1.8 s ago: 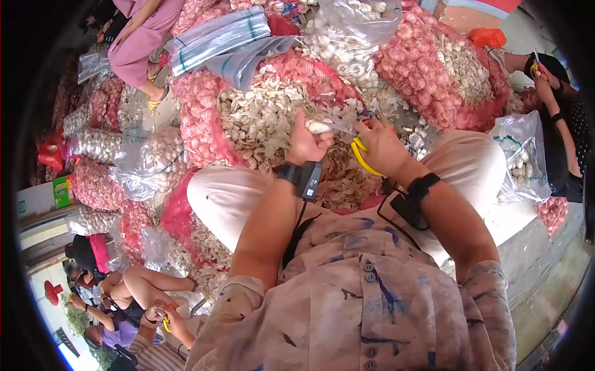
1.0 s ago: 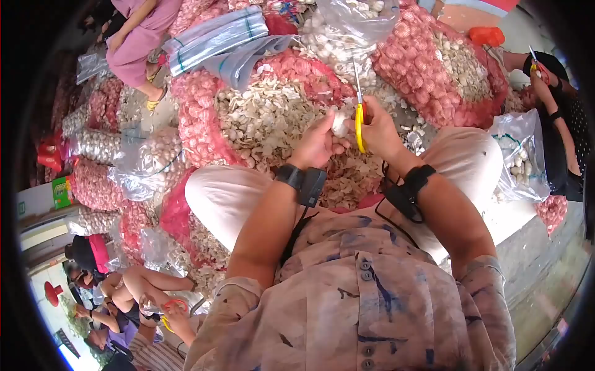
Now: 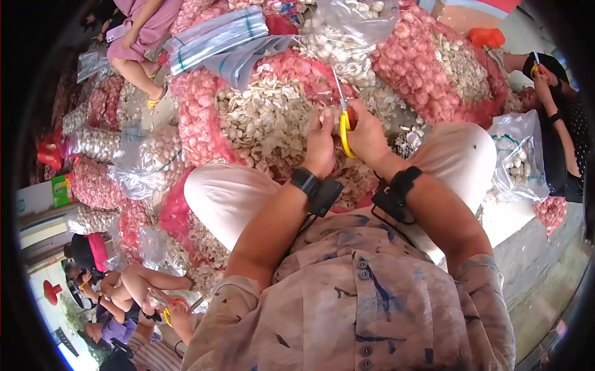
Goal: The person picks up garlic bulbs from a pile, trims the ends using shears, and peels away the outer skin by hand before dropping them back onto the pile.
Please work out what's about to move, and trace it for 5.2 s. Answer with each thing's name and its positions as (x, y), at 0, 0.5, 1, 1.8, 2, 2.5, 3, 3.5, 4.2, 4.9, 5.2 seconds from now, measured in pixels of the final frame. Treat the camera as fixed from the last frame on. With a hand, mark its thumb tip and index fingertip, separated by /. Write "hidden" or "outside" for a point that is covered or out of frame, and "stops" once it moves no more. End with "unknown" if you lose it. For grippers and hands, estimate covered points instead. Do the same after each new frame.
white garlic bulb: (329, 118) (326, 118) (325, 120) (319, 121) (319, 121) (316, 118) (314, 118) (320, 124) (319, 120) (322, 126) (330, 127)
yellow and red handled shears: (345, 113) (341, 108) (339, 109) (333, 111) (344, 107) (351, 104) (342, 105) (330, 117) (368, 98) (335, 119) (349, 106)
left hand: (328, 111)/(337, 111) (321, 113)/(329, 111) (312, 115)/(325, 110) (307, 114)/(321, 109) (302, 113)/(322, 108) (319, 115)/(317, 106) (320, 124)/(315, 107) (329, 131)/(327, 116) (320, 125)/(319, 106) (331, 135)/(331, 123) (336, 138)/(336, 118)
right hand: (337, 123)/(345, 108) (333, 117)/(343, 106) (330, 118)/(340, 107) (327, 125)/(328, 111) (333, 120)/(338, 105) (337, 118)/(343, 105) (335, 114)/(339, 97) (331, 122)/(330, 102) (358, 107)/(362, 97) (332, 127)/(332, 110) (336, 116)/(340, 104)

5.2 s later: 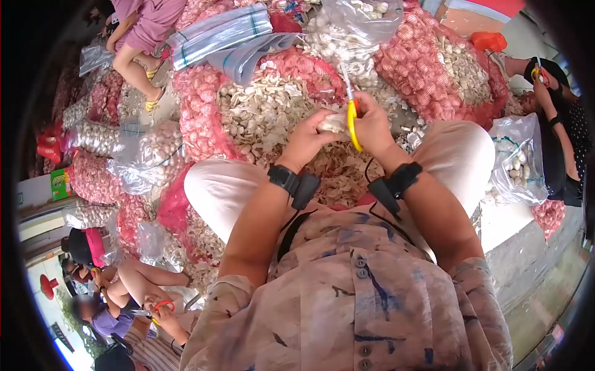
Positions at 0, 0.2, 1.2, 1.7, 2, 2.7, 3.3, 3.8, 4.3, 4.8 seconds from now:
white garlic bulb: (333, 124) (331, 128) (331, 122) (328, 121) (331, 120) (318, 117) stops
yellow and red handled shears: (352, 104) (373, 97) (344, 112) (340, 117) (345, 112) (346, 108) (351, 106) (339, 113) (340, 116) (363, 100)
left hand: (339, 135)/(339, 116) (335, 135)/(333, 114) (339, 132)/(335, 115) (334, 130)/(328, 110) (333, 131)/(335, 108) (327, 129)/(318, 106) (326, 122)/(321, 109) (333, 128)/(319, 113) (333, 127)/(317, 113) (322, 126)/(316, 106)
right hand: (340, 114)/(344, 102) (362, 104)/(369, 96) (341, 121)/(344, 105) (337, 125)/(338, 110) (342, 120)/(344, 104) (336, 122)/(340, 104) (339, 114)/(345, 100) (334, 120)/(338, 102) (336, 123)/(339, 104) (352, 109)/(358, 96)

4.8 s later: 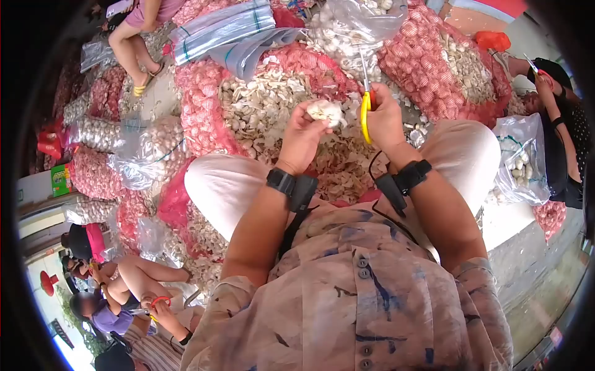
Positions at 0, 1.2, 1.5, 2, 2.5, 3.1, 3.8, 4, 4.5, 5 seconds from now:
yellow and red handled shears: (367, 96) (361, 98) (378, 93) (360, 101) (372, 95) (360, 99) (356, 101) (360, 100) (367, 97) (358, 100)
right hand: (355, 104)/(362, 91) (344, 114)/(351, 96) (358, 108)/(366, 93) (344, 114)/(349, 99) (356, 108)/(361, 94) (342, 114)/(352, 99) (338, 114)/(347, 99) (342, 112)/(348, 98) (352, 112)/(356, 93) (341, 115)/(346, 96)

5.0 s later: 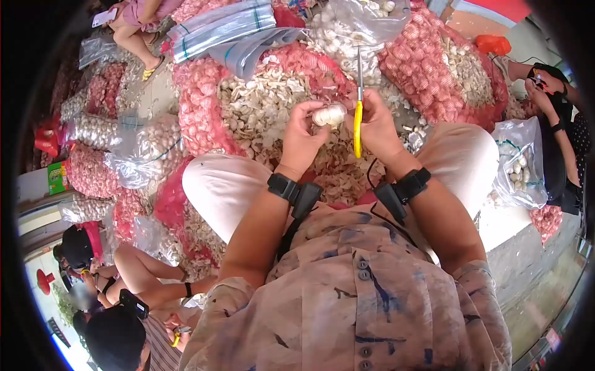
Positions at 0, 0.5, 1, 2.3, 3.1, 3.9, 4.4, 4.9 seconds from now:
white garlic bulb: (329, 115) (327, 115) (328, 116) (324, 120) (323, 122) (329, 122) (327, 118) (333, 127)
yellow and red handled shears: (360, 103) (355, 106) (361, 103) (360, 99) (362, 98) (364, 100) (349, 107) (345, 112)
left hand: (329, 126)/(322, 101) (322, 123)/(325, 101) (317, 118)/(322, 101) (317, 127)/(329, 109) (317, 128)/(328, 113) (320, 129)/(334, 114) (322, 123)/(318, 106) (326, 123)/(329, 112)

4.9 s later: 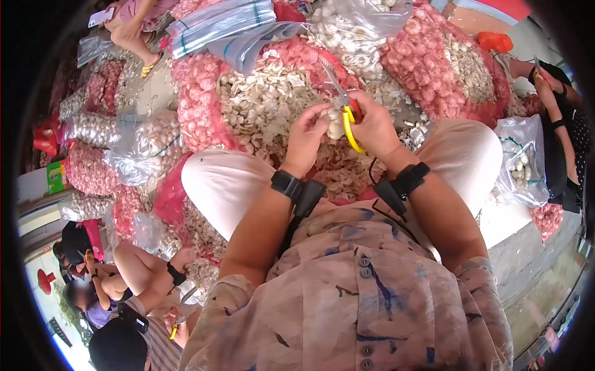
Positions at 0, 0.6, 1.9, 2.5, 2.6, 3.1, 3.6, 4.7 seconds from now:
yellow and red handled shears: (347, 107) (348, 104) (364, 99) (358, 102) stops
left hand: (328, 118)/(331, 107) (329, 124)/(327, 109) (316, 115)/(329, 108) (331, 122)/(331, 104) (332, 122)/(330, 102) (331, 126)/(330, 103) (320, 119)/(327, 99) (333, 125)/(325, 102)
right hand: (341, 118)/(344, 102) (341, 119)/(344, 100) (351, 114)/(356, 101) (343, 116)/(349, 103) (344, 115)/(348, 100) (344, 119)/(345, 103) (340, 115)/(347, 100) (342, 115)/(348, 98)

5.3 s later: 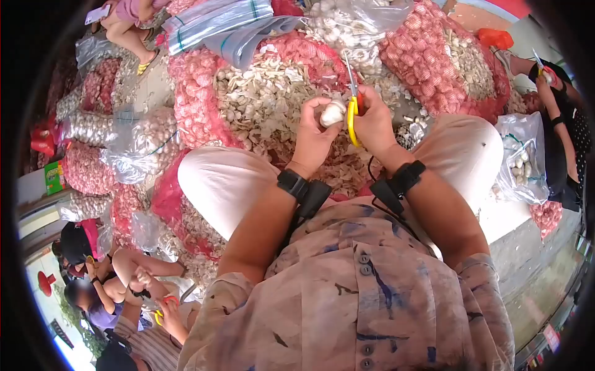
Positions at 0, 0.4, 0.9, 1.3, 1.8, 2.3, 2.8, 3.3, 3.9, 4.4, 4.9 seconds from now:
white garlic bulb: (333, 114) (334, 111) (329, 110) (327, 115) (306, 113) (304, 95) (303, 97) (319, 112) (321, 108) (321, 109) (317, 104)
yellow and red handled shears: (353, 98) (364, 93) (369, 89) (357, 96) (351, 99) (338, 120) (345, 110) (343, 104) (357, 92) (352, 97) (355, 93)
left hand: (342, 126)/(331, 101) (330, 117)/(329, 96) (314, 113)/(324, 96) (314, 110)/(329, 102) (291, 103)/(316, 100) (304, 100)/(297, 80) (301, 102)/(298, 81) (309, 104)/(322, 102) (332, 119)/(323, 97) (333, 120)/(324, 99) (307, 103)/(320, 93)
right hand: (344, 110)/(351, 96) (348, 104)/(356, 93) (351, 103)/(358, 88) (341, 112)/(347, 94) (346, 112)/(347, 95) (340, 128)/(340, 107) (340, 121)/(343, 107) (328, 121)/(336, 95) (341, 108)/(349, 91) (336, 109)/(341, 102) (339, 108)/(345, 89)

